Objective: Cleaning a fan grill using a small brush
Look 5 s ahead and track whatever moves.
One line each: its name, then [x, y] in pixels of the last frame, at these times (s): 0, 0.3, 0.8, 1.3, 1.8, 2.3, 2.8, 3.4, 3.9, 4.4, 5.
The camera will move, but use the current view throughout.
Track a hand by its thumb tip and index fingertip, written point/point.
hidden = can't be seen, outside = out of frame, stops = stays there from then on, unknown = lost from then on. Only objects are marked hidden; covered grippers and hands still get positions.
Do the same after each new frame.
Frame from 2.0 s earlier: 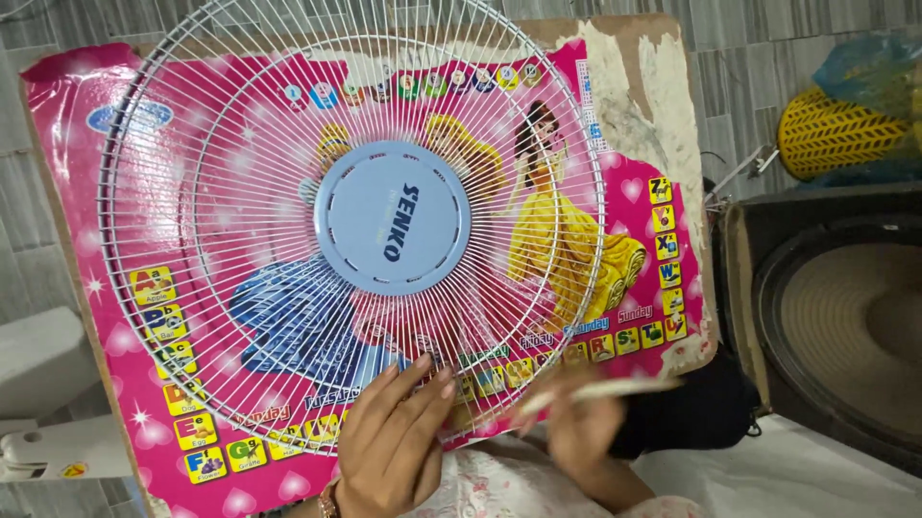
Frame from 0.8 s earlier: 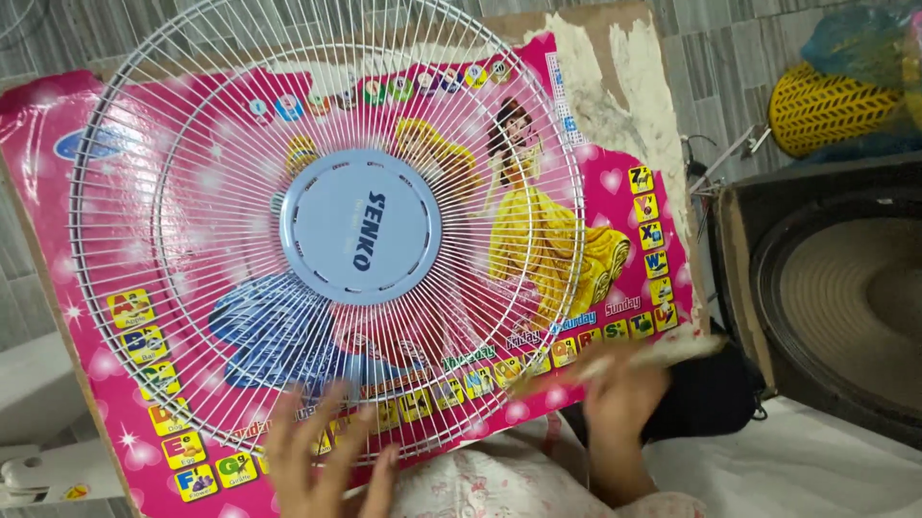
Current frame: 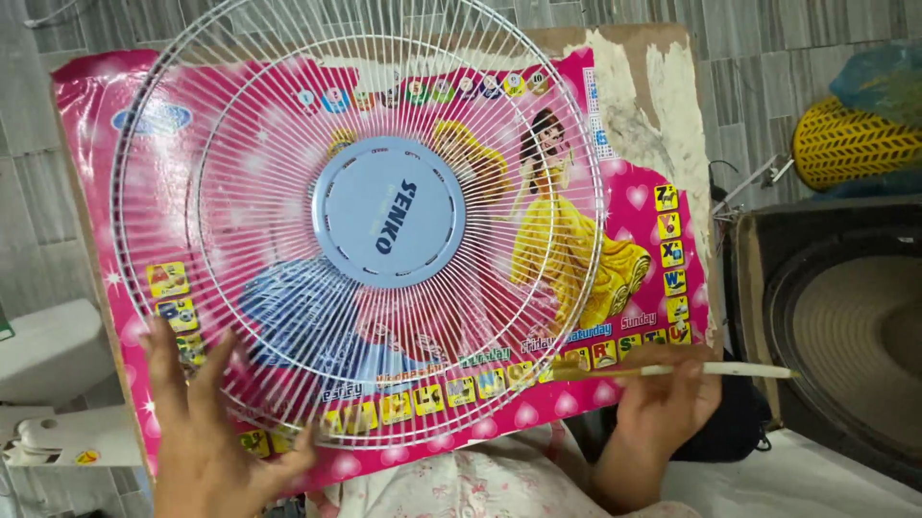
round wire fan grill with blue hub: [385, 211] [376, 220] [388, 227] [400, 224] [402, 221] [400, 220] [395, 217] [395, 212] [395, 209] [397, 212] [400, 214]
small white-handled brush: [666, 370] [665, 361] [574, 384] [564, 415] [625, 380] [642, 366] [613, 385] [640, 365] [629, 375] [593, 409] [610, 394]
left hand: [311, 431]/[217, 337] [254, 427]/[181, 305] [475, 439]/[442, 387] [485, 437]/[445, 375] [496, 437]/[456, 381] [497, 446]/[454, 383] [472, 437]/[449, 384] [445, 415]/[451, 382] [446, 415]/[453, 385] [449, 420]/[455, 391] [449, 422]/[457, 388]
right hand: [699, 369]/[672, 361] [690, 362]/[665, 358] [596, 372]/[589, 368] [579, 399]/[569, 393] [627, 364]/[625, 363] [632, 367]/[613, 368] [607, 385]/[599, 385] [630, 366]/[617, 373] [624, 375]/[619, 385] [597, 394]/[587, 391] [614, 380]/[609, 378]

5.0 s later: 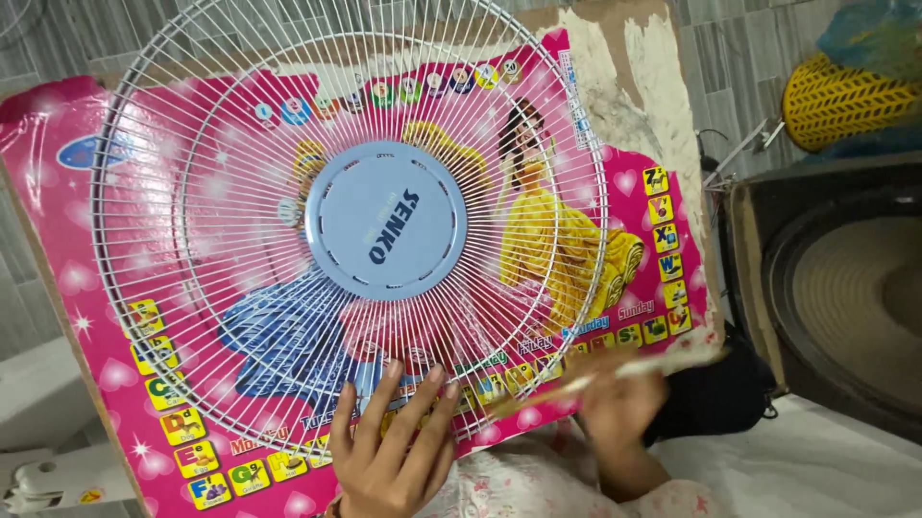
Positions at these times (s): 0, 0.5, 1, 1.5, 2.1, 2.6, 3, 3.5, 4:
small white-handled brush: [605, 377] [578, 385] [646, 331] [658, 311] [647, 321] [619, 352] [606, 367] [657, 324] [586, 394]
right hand: [608, 363]/[603, 362] [601, 365]/[602, 364] [645, 324]/[639, 324] [652, 309]/[646, 322] [636, 328]/[630, 315] [599, 354]/[599, 354] [604, 352]/[579, 362] [649, 323]/[639, 334] [584, 380]/[576, 382]

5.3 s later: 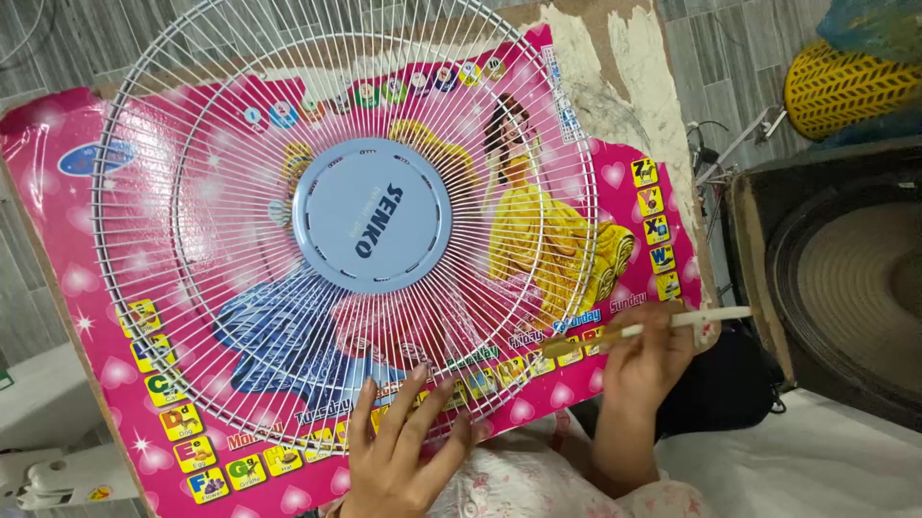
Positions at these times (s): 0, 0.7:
small white-handled brush: [645, 327] [597, 348]
left hand: [476, 424]/[463, 419] [461, 430]/[430, 409]
right hand: [639, 324]/[631, 330] [588, 343]/[596, 334]

